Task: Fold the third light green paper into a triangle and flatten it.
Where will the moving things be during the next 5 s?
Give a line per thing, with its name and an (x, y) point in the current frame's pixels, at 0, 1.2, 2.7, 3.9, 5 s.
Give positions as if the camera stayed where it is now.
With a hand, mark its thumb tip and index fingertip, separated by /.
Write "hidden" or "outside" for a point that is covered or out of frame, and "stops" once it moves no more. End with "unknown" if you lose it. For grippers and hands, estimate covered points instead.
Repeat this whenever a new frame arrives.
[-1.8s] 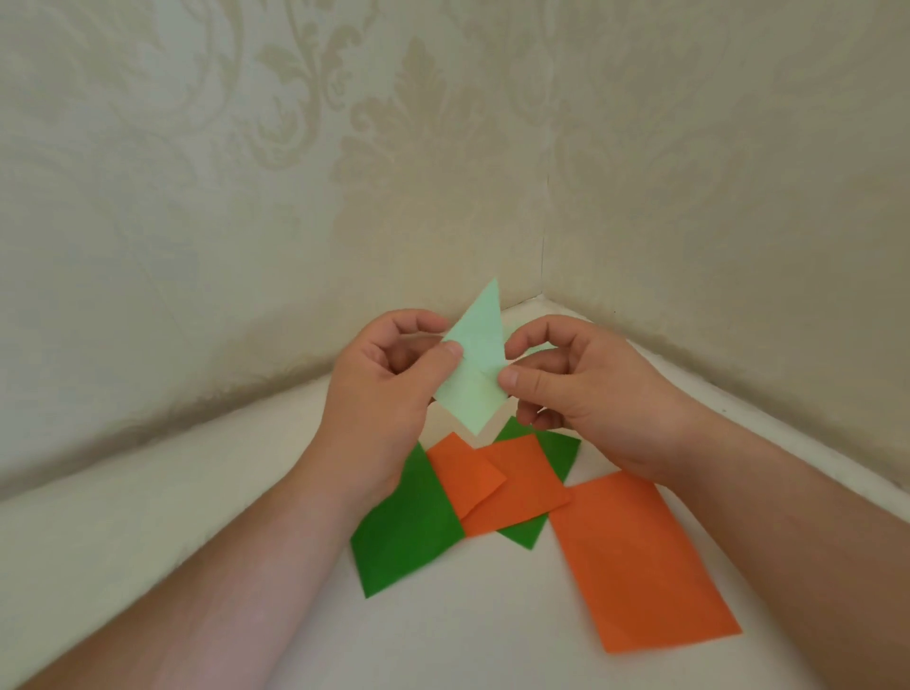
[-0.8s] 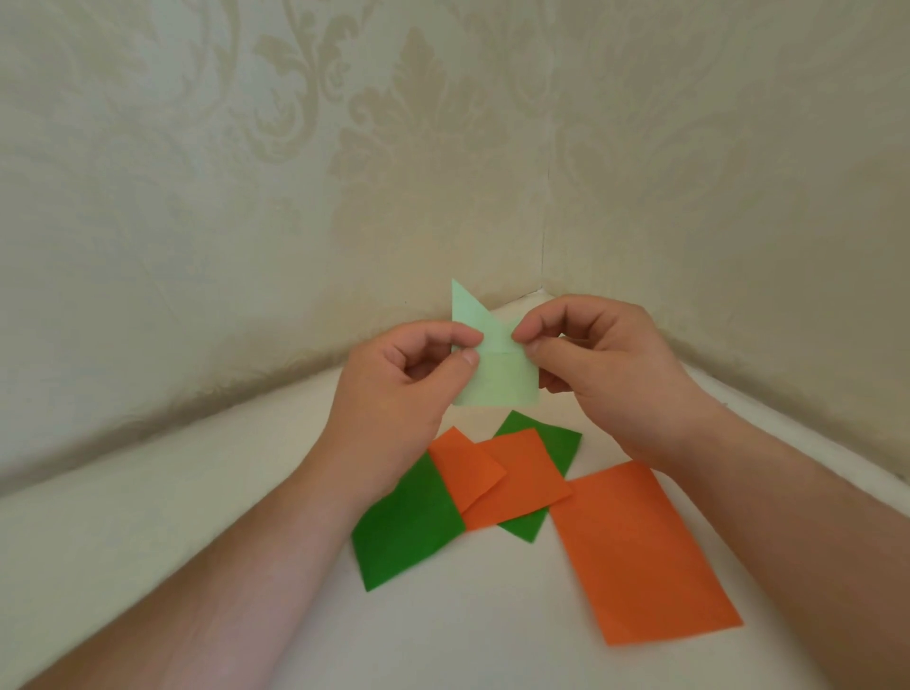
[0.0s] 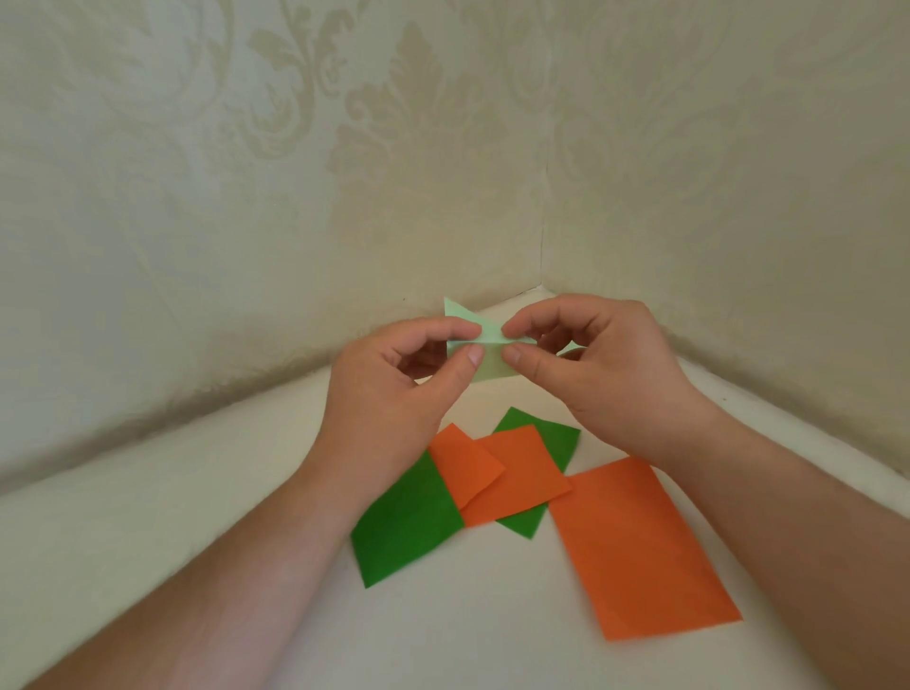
light green folded paper: (489, 344) (473, 314) (515, 356) (506, 371) (517, 384)
left hand: (478, 351)/(483, 331) (448, 328)/(453, 315) (486, 361)/(480, 334) (483, 346)/(480, 351) (487, 362)/(491, 362)
right hand: (506, 351)/(508, 336) (494, 372)/(512, 305) (505, 350)/(513, 326) (508, 348)/(504, 351) (499, 357)/(506, 364)

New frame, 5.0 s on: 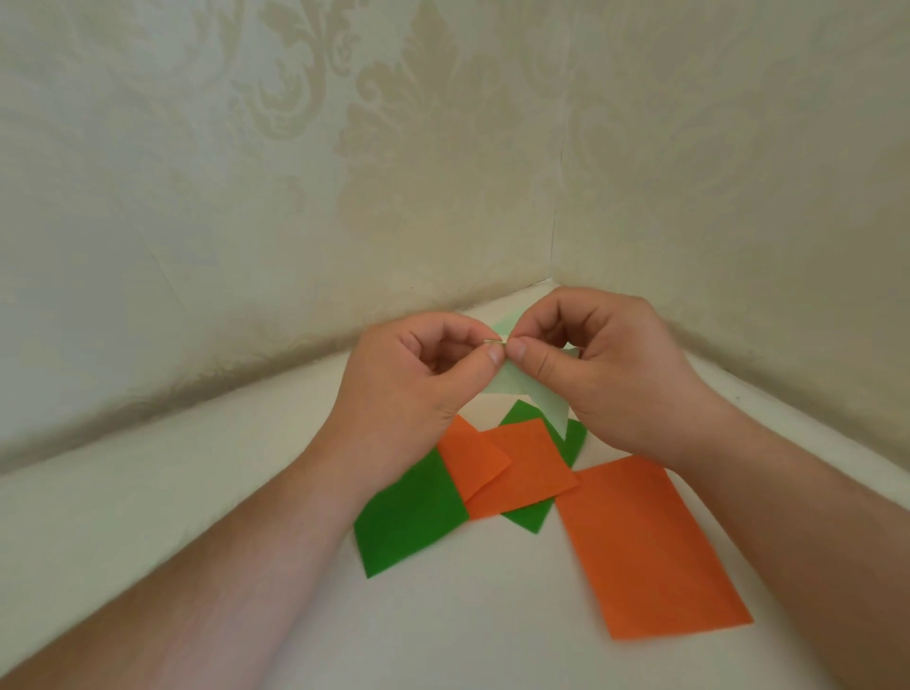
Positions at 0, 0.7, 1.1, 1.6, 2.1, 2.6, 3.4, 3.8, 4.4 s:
light green folded paper: (526, 376) (514, 350) (511, 333) (510, 329) (511, 317) (484, 338) (483, 361) (473, 355) (487, 326)
left hand: (496, 352)/(500, 352) (480, 332)/(479, 326) (476, 327)/(458, 306) (504, 376)/(501, 322) (499, 358)/(498, 309) (454, 308)/(475, 319) (468, 318)/(457, 287) (457, 312)/(441, 287) (492, 353)/(490, 311)
right hand: (508, 348)/(516, 355) (528, 336)/(544, 348) (510, 361)/(518, 338) (532, 309)/(524, 290) (553, 302)/(531, 279) (519, 357)/(507, 301) (509, 355)/(542, 344) (530, 377)/(486, 357) (505, 346)/(509, 337)

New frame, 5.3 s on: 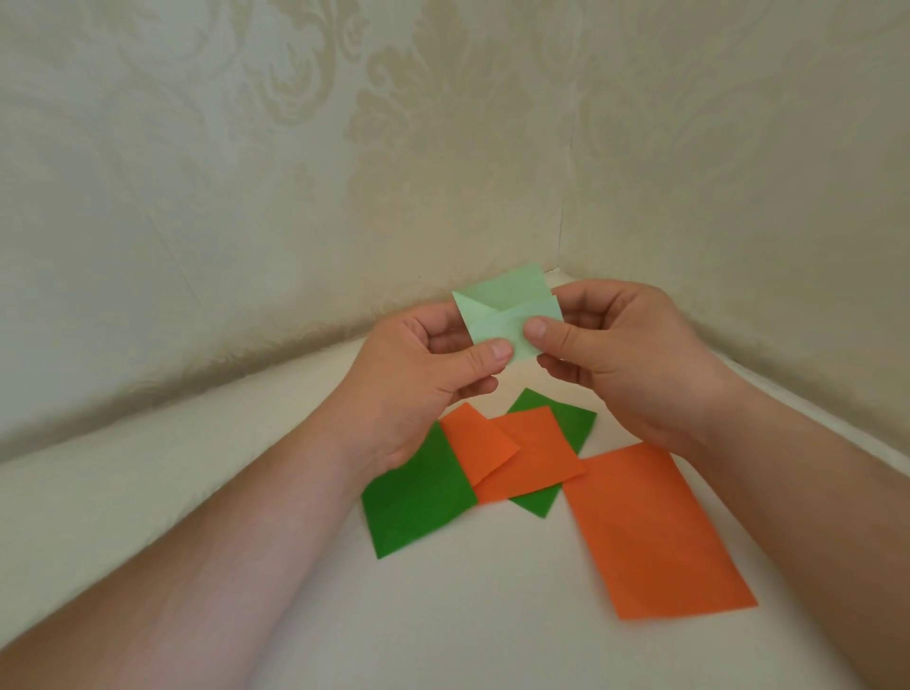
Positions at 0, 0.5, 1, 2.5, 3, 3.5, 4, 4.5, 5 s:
light green folded paper: (508, 312) (510, 313) (509, 314) (500, 308) (498, 309) (498, 307) (507, 297) (494, 291) (504, 303)
left hand: (506, 353)/(508, 314) (509, 354)/(510, 327) (506, 360)/(504, 330) (507, 363)/(512, 359) (498, 360)/(497, 374) (493, 358)/(487, 378) (485, 352)/(486, 371) (500, 349)/(506, 352) (500, 358)/(515, 356)
right hand: (524, 330)/(522, 314) (525, 334)/(529, 327) (521, 334)/(529, 328) (512, 356)/(505, 357) (515, 354)/(537, 362) (529, 341)/(552, 355) (538, 331)/(565, 347) (520, 333)/(549, 349) (510, 355)/(507, 355)

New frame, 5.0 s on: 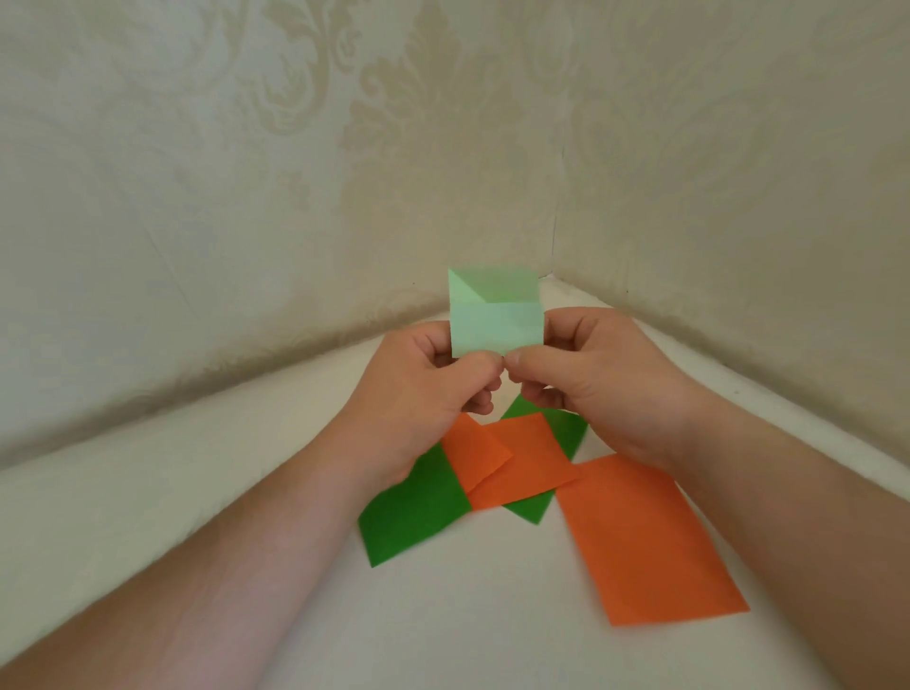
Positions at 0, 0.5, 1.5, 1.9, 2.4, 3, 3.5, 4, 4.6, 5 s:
light green folded paper: (496, 310) (497, 319) (502, 312) (504, 316) (507, 320) (502, 325) (504, 337) (512, 329) (529, 342) (528, 359)
left hand: (493, 364)/(507, 362) (491, 373)/(505, 368) (465, 356)/(479, 366) (462, 356)/(484, 367) (460, 362)/(486, 370) (486, 358)/(499, 333) (472, 335)/(454, 284) (473, 326)/(483, 309) (469, 358)/(504, 314) (465, 363)/(510, 321)
right hand: (503, 362)/(499, 361) (517, 371)/(513, 380) (539, 356)/(545, 370) (542, 353)/(538, 367) (523, 356)/(517, 324) (511, 372)/(502, 339) (524, 349)/(514, 259) (521, 358)/(499, 311) (504, 368)/(509, 340) (504, 385)/(503, 363)

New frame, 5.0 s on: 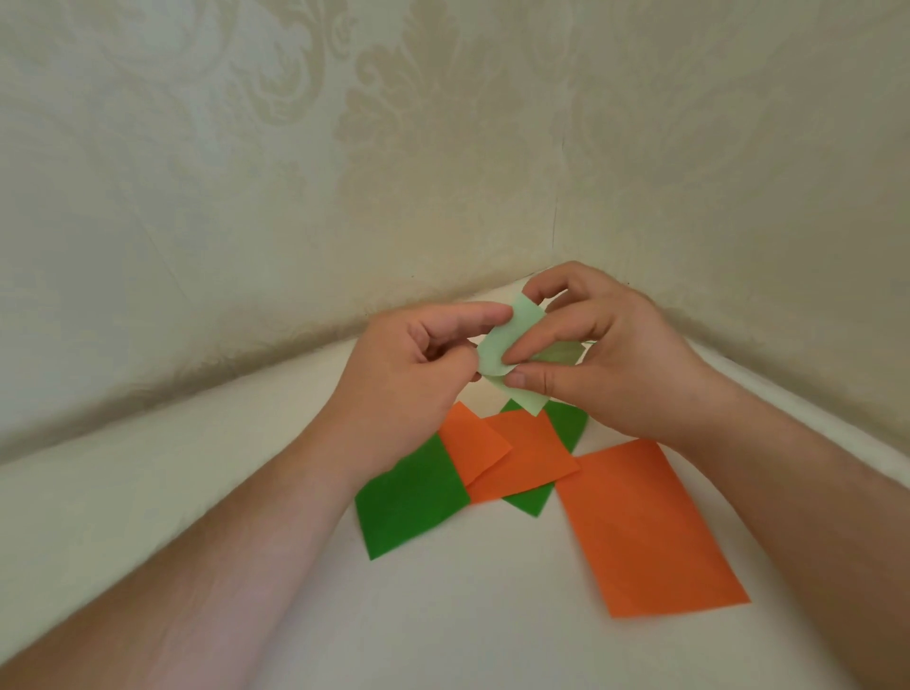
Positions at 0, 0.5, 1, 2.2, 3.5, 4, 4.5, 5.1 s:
light green folded paper: (528, 351) (528, 353) (533, 360) (532, 352) (520, 374) (520, 374) (512, 386) (512, 375)
left hand: (464, 355)/(510, 312) (463, 361)/(505, 313) (484, 353)/(519, 308) (495, 337)/(496, 307) (488, 340)/(489, 331) (489, 343)/(491, 327) (484, 352)/(486, 303) (502, 353)/(514, 362)
right hand: (503, 378)/(502, 355) (496, 399)/(498, 383) (504, 345)/(512, 350) (521, 315)/(523, 306) (511, 341)/(505, 328) (513, 337)/(508, 330) (511, 348)/(510, 359) (515, 336)/(515, 353)

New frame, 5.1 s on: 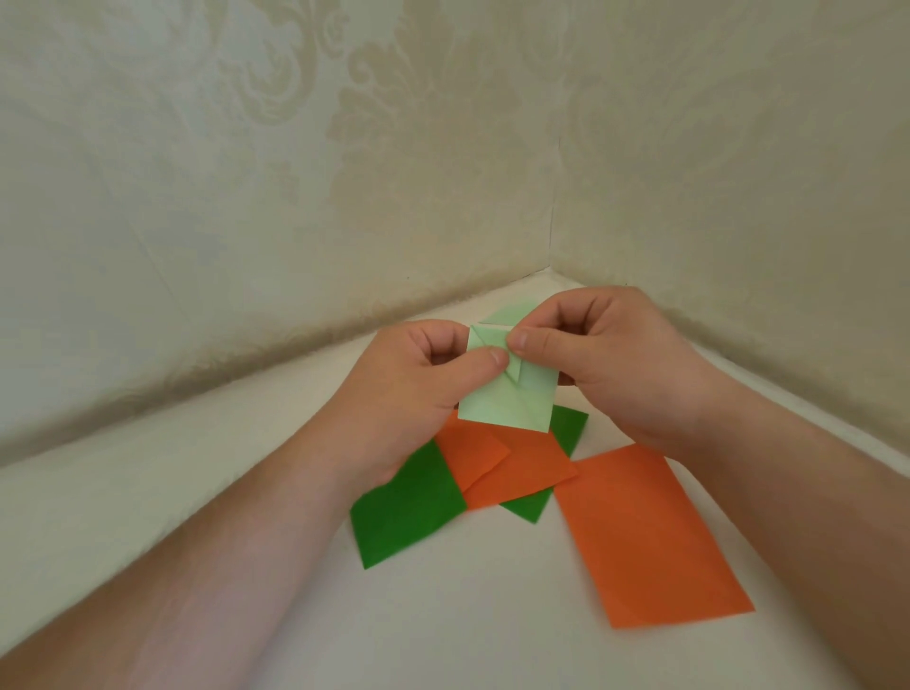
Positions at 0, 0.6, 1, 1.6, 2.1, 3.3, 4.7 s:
light green folded paper: (509, 378) (513, 372) (509, 374) (515, 372) (500, 385) (502, 379) (487, 360)
left hand: (498, 356)/(511, 365) (513, 373)/(523, 377) (512, 373)/(521, 370) (473, 328)/(486, 334) (474, 329)/(482, 344) (495, 381)/(498, 336) (496, 367)/(495, 306)
right hand: (512, 338)/(512, 355) (517, 335)/(516, 348) (514, 338)/(514, 351) (518, 331)/(520, 345) (508, 345)/(512, 363) (509, 335)/(510, 350) (504, 364)/(502, 369)

